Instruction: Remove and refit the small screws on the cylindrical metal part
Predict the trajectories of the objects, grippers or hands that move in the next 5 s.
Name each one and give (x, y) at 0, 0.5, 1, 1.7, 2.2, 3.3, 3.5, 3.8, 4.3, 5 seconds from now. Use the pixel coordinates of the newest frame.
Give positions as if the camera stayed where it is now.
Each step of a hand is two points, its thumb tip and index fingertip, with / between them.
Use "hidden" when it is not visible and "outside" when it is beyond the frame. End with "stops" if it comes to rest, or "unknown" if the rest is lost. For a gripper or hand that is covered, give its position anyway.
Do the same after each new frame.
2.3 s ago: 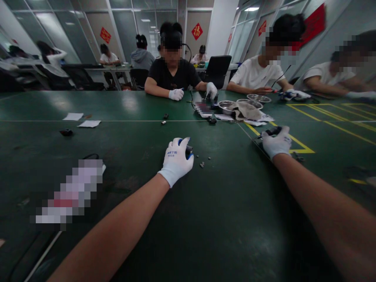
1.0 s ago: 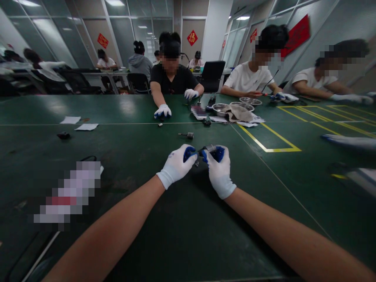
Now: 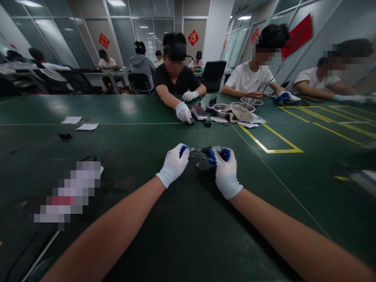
cylindrical metal part with shaft: (211, 150) (210, 153) (230, 147) (225, 147) (225, 146) (208, 161) (205, 166) (205, 167) (202, 166) (214, 156)
small black end cap: (188, 150) (195, 150) (180, 139) (169, 124) (171, 128) (171, 128) (171, 128) (171, 128) hidden hidden
left hand: (187, 148)/(188, 154) (196, 151)/(198, 147) (177, 141)/(177, 135) (167, 127)/(166, 125) (187, 147)/(190, 142) (196, 164)/(197, 159) (198, 167)/(199, 162) (201, 169)/(203, 169) (199, 168)/(199, 168) (194, 169)/(198, 165)
right hand: (210, 148)/(216, 150) (205, 150)/(208, 153) (231, 140)/(233, 144) (218, 147)/(220, 144) (218, 147)/(224, 137) (202, 163)/(202, 160) (199, 168)/(199, 165) (198, 171)/(196, 167) (197, 170)/(193, 167) (209, 160)/(208, 155)

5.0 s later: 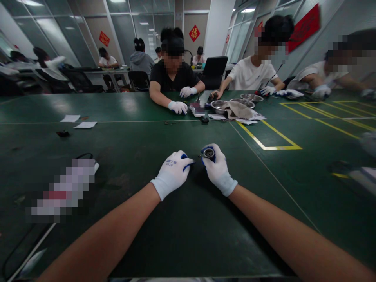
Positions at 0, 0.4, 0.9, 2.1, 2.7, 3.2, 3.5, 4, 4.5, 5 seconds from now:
cylindrical metal part with shaft: (209, 154) (208, 155) (203, 158) (200, 166) (199, 165) (199, 162) stops
left hand: (189, 166)/(194, 163) (190, 169)/(192, 165) (189, 165)/(191, 164) (197, 166)/(197, 169) (195, 166)/(196, 166) (195, 165)/(200, 165) (197, 166)/(201, 162) (195, 167)/(198, 163) (197, 170)/(199, 167) (194, 163)/(196, 160)
right hand: (204, 157)/(203, 152) (202, 158)/(202, 154) (199, 162)/(197, 158) (192, 168)/(193, 167) (194, 169)/(192, 167) (194, 168)/(192, 163) (195, 164)/(195, 160) (193, 166)/(193, 161) (193, 167)/(191, 164) (196, 166)/(194, 162)

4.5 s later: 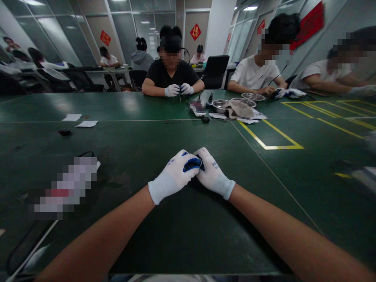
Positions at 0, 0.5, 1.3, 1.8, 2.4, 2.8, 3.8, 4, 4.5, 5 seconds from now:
cylindrical metal part with shaft: (200, 162) (200, 160) (201, 161) (199, 164) (199, 162) (226, 146) (207, 153) (200, 159) (198, 161) (196, 162)
small metal screw: hidden hidden hidden hidden hidden (200, 154) (192, 156) (190, 157) hidden hidden
left hand: (198, 168)/(200, 166) (195, 162)/(197, 159) (195, 164)/(198, 158) (197, 164)/(196, 164) (195, 162)/(193, 156) (190, 157)/(196, 152) (186, 157)/(186, 152) (189, 160)/(189, 154) (195, 162)/(192, 163) (195, 163)/(192, 163)
right hand: (194, 165)/(192, 163) (197, 165)/(195, 160) (194, 165)/(195, 162) (193, 168)/(192, 164) (193, 167)/(193, 164) (217, 146)/(220, 144) (199, 154)/(201, 152) (192, 160)/(195, 158) (192, 166)/(191, 160) (191, 167)/(189, 160)

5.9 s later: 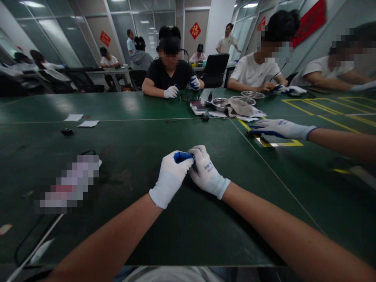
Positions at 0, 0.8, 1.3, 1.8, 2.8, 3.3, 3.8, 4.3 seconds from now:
cylindrical metal part with shaft: (193, 159) (193, 160) (195, 155) (167, 126) (155, 118) stops
cylindrical metal part with shaft: (255, 133) (255, 133) (255, 133) (255, 133) (255, 133) (241, 136) (225, 139) (207, 143)
left hand: (191, 160)/(192, 157) (192, 159)/(189, 153) (197, 162)/(192, 151) (170, 129)/(167, 122) (181, 120)/(175, 116) (190, 133)/(188, 127) (193, 157)/(195, 150) (179, 153)/(184, 148)
right hand: (187, 164)/(185, 154) (188, 166)/(187, 157) (190, 162)/(195, 142) (210, 142)/(217, 133) (252, 134)/(258, 132) unknown

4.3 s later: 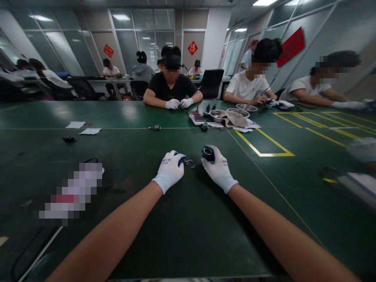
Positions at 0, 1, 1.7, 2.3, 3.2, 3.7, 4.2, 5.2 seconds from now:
cylindrical metal part with shaft: (208, 153) (204, 157) (203, 158) (201, 164) (201, 165) (200, 164) (199, 164) (206, 163)
left hand: (180, 161)/(185, 156) (184, 166)/(185, 162) (176, 162)/(181, 156) (186, 160)/(189, 154) (197, 166)/(198, 166) (198, 165)/(197, 167) (198, 165)/(197, 167) (189, 155)/(192, 152)
right hand: (202, 157)/(205, 145) (200, 163)/(198, 156) (199, 164)/(197, 157) (197, 168)/(195, 164) (196, 171)/(195, 167) (196, 171)/(194, 166) (196, 171)/(193, 165) (195, 165)/(201, 162)

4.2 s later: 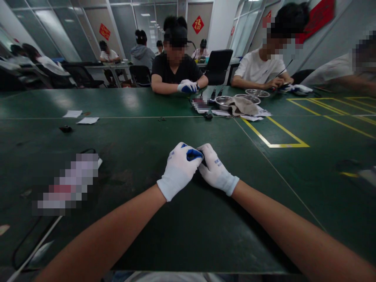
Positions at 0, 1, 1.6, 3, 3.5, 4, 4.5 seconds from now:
cylindrical metal part with shaft: (201, 156) (208, 155) (210, 157) (210, 158) (209, 156) (210, 154) (207, 157)
left hand: (200, 157)/(199, 158) (190, 145)/(194, 142) (208, 160)/(210, 161) (207, 159)/(206, 158) (201, 151)/(207, 147) (207, 161)/(210, 157) (204, 163)/(205, 159)
right hand: (198, 162)/(194, 156) (197, 156)/(204, 153) (198, 161)/(205, 158) (197, 160)/(203, 158) (198, 160)/(202, 154) (200, 157)/(205, 154) (198, 161)/(203, 157)

